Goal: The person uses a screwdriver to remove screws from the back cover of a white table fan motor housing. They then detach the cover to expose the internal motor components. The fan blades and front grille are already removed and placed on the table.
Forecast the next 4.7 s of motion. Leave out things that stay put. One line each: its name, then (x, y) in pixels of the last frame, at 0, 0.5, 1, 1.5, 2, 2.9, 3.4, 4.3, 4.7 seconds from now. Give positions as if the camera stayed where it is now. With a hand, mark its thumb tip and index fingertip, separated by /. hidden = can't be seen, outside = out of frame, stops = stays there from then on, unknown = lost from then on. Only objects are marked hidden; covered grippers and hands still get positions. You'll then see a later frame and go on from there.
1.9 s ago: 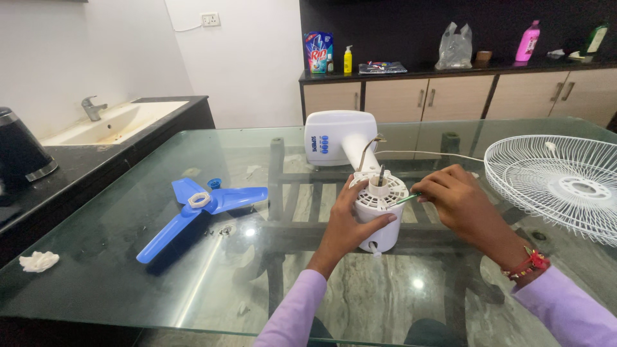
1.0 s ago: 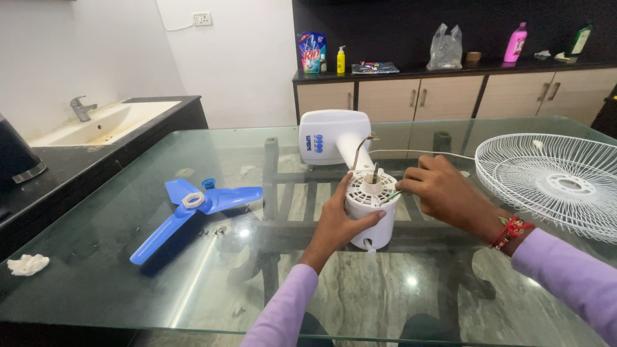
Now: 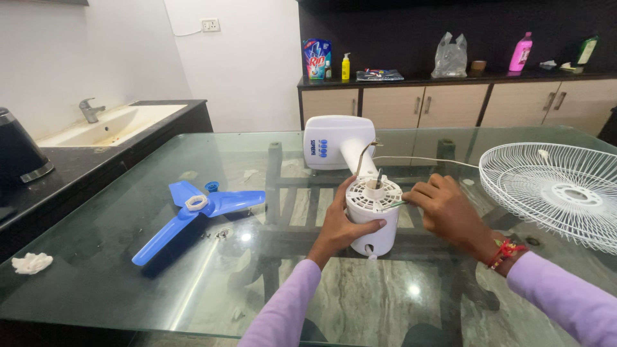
green screwdriver: (398, 203) (401, 204) (401, 208) (402, 208) (406, 209) (414, 228) (420, 235) (439, 221) (429, 218)
white table fan body: (363, 173) (363, 173) (363, 171) (365, 161) (367, 155) (368, 151) (361, 151) (367, 157) (369, 159)
left hand: (381, 225)/(355, 175) (381, 223)/(358, 183) (382, 225)/(359, 186) (384, 225)/(361, 182) (390, 227)/(358, 176) (393, 230)/(357, 179) (386, 228)/(353, 176) (390, 229)/(355, 173) (392, 229)/(350, 175)
right hand: (425, 207)/(406, 197) (422, 208)/(408, 201) (431, 213)/(411, 204) (417, 209)/(408, 198) (418, 211)/(411, 198) (412, 233)/(413, 207) (421, 240)/(416, 216) (433, 225)/(438, 214) (428, 224)/(431, 210)

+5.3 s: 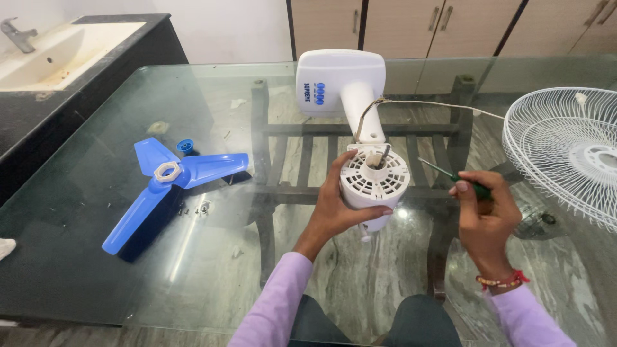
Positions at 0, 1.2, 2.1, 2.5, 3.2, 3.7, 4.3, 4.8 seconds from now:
green screwdriver: (457, 179) (409, 164) (417, 174) (407, 170) (398, 177) (400, 181) (420, 194) (406, 186)
white table fan body: (367, 132) (361, 120) stops
white vented motor cover: (375, 173) (370, 161) stops
left hand: (387, 214)/(356, 149) (382, 203)/(350, 139) (379, 198)/(342, 137) (380, 198)/(345, 136) (375, 196)/(351, 144) (372, 195)/(349, 145) (373, 194)/(348, 138) (369, 195)/(343, 139)
right hand: (461, 182)/(463, 176) (414, 154)/(418, 153) (421, 182)/(423, 171) (416, 169)/(411, 159) (429, 180)/(405, 167) (430, 191)/(408, 176) (390, 200)/(410, 147) (376, 198)/(381, 156)

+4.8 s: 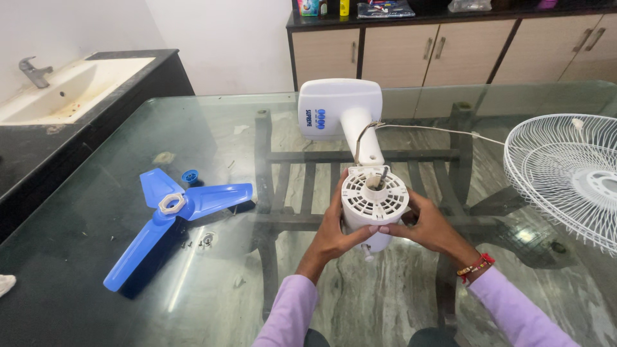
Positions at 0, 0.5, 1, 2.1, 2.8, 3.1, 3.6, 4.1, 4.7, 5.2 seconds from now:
green screwdriver: (411, 218) (407, 220) (407, 222) (412, 225) (406, 223) (409, 222) (438, 212) (425, 226) (441, 194) (470, 192)
white vented motor cover: (375, 195) (374, 195) (374, 195) (364, 195) (350, 195) (351, 197) (350, 193) (352, 194) (373, 195) (385, 197)
left hand: (373, 229)/(346, 171) (370, 227)/(348, 173) (373, 228)/(347, 174) (399, 217)/(329, 174) (377, 212)/(319, 187) (380, 212)/(320, 189) (337, 208)/(287, 174) (370, 233)/(319, 171) (404, 226)/(339, 179) (377, 225)/(336, 176)
right hand: (381, 230)/(385, 187) (381, 227)/(386, 188) (383, 229)/(387, 190) (395, 220)/(390, 205) (390, 220)/(383, 208) (393, 214)/(386, 207) (416, 204)/(411, 195) (408, 225)/(416, 206) (441, 202)/(443, 190) (475, 192)/(477, 186)

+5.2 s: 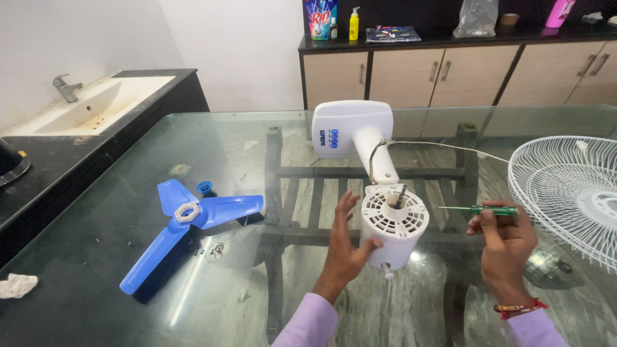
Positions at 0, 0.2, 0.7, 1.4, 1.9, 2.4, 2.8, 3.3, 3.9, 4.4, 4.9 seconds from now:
green screwdriver: (480, 209) (490, 198) (405, 163) (390, 174) (377, 175) (363, 174) (370, 179) (371, 178) (374, 180) (420, 149) (443, 259)
white vented motor cover: (395, 212) (395, 212) (399, 211) (401, 214) (401, 213) (401, 213) (401, 213) (401, 213) (401, 213) (401, 213) (416, 215)
left hand: (388, 239)/(348, 190) (352, 219)/(331, 188) (395, 267)/(366, 197) (399, 270)/(369, 196) (403, 270)/(367, 195) (407, 259)/(373, 194) (403, 263)/(366, 194) (369, 231)/(388, 205) (375, 230)/(391, 207) (377, 227)/(391, 207) (388, 228)/(398, 206)
right hand: (485, 210)/(487, 204) (495, 194)/(495, 192) (410, 156)/(416, 131) (394, 172)/(392, 153) (374, 178)/(376, 163) (357, 172)/(357, 167) (365, 175)/(360, 171) (365, 175)/(359, 170) (368, 175)/(362, 170) (425, 137)/(417, 127) (405, 269)/(448, 211)

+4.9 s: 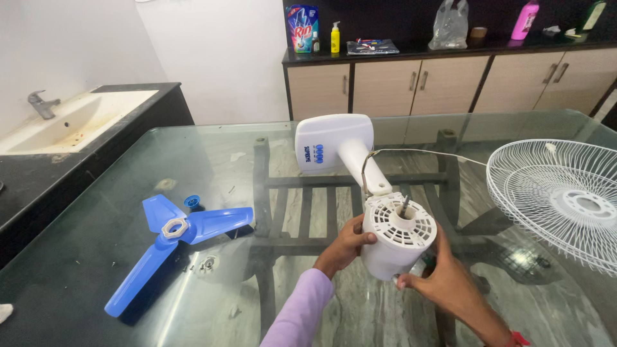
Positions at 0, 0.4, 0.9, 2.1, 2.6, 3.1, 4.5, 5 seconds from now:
green screwdriver: (429, 265) (449, 246) (483, 226) (504, 229) (513, 227) (489, 227) (468, 234) (467, 228)
white vented motor cover: (401, 223) (419, 216) (448, 204) (446, 210) stops
left hand: (375, 237)/(384, 214) (401, 241)/(393, 213) (444, 231)/(416, 200) (444, 259)/(441, 185) (442, 255)/(439, 184) (437, 256)/(437, 183) (438, 251)/(433, 184) (439, 250)/(433, 185)
right hand: (394, 277)/(431, 218) (412, 264)/(437, 204) (452, 252)/(458, 195) (509, 233)/(513, 223) (510, 223)/(512, 219) (481, 232)/(478, 224) (474, 244)/(470, 234) (473, 243)/(475, 227)

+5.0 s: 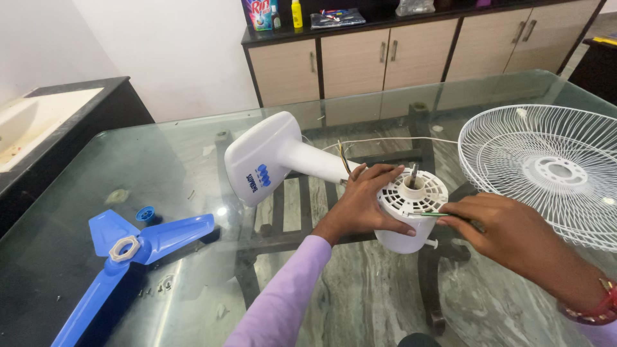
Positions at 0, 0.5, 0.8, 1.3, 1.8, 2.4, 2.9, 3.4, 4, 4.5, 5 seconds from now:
green screwdriver: (436, 214) (467, 233) (437, 222) (438, 218) (441, 217) (441, 218) (437, 219) (437, 219) (436, 221) (435, 225) (437, 227)
left hand: (409, 240)/(400, 169) (409, 240)/(401, 169) (407, 236)/(401, 169) (403, 230)/(401, 169) (407, 231)/(402, 168) (434, 244)/(394, 159) (429, 231)/(397, 179) (430, 228)/(396, 183) (429, 236)/(397, 162) (420, 231)/(388, 181) (421, 224)/(386, 173)
right hand: (442, 229)/(444, 211) (428, 243)/(455, 209) (403, 236)/(437, 177) (398, 229)/(427, 180) (401, 227)/(428, 179) (406, 225)/(429, 186) (401, 226)/(426, 185) (400, 228)/(424, 185) (401, 229)/(423, 187) (402, 227)/(426, 189) (399, 227)/(427, 190)

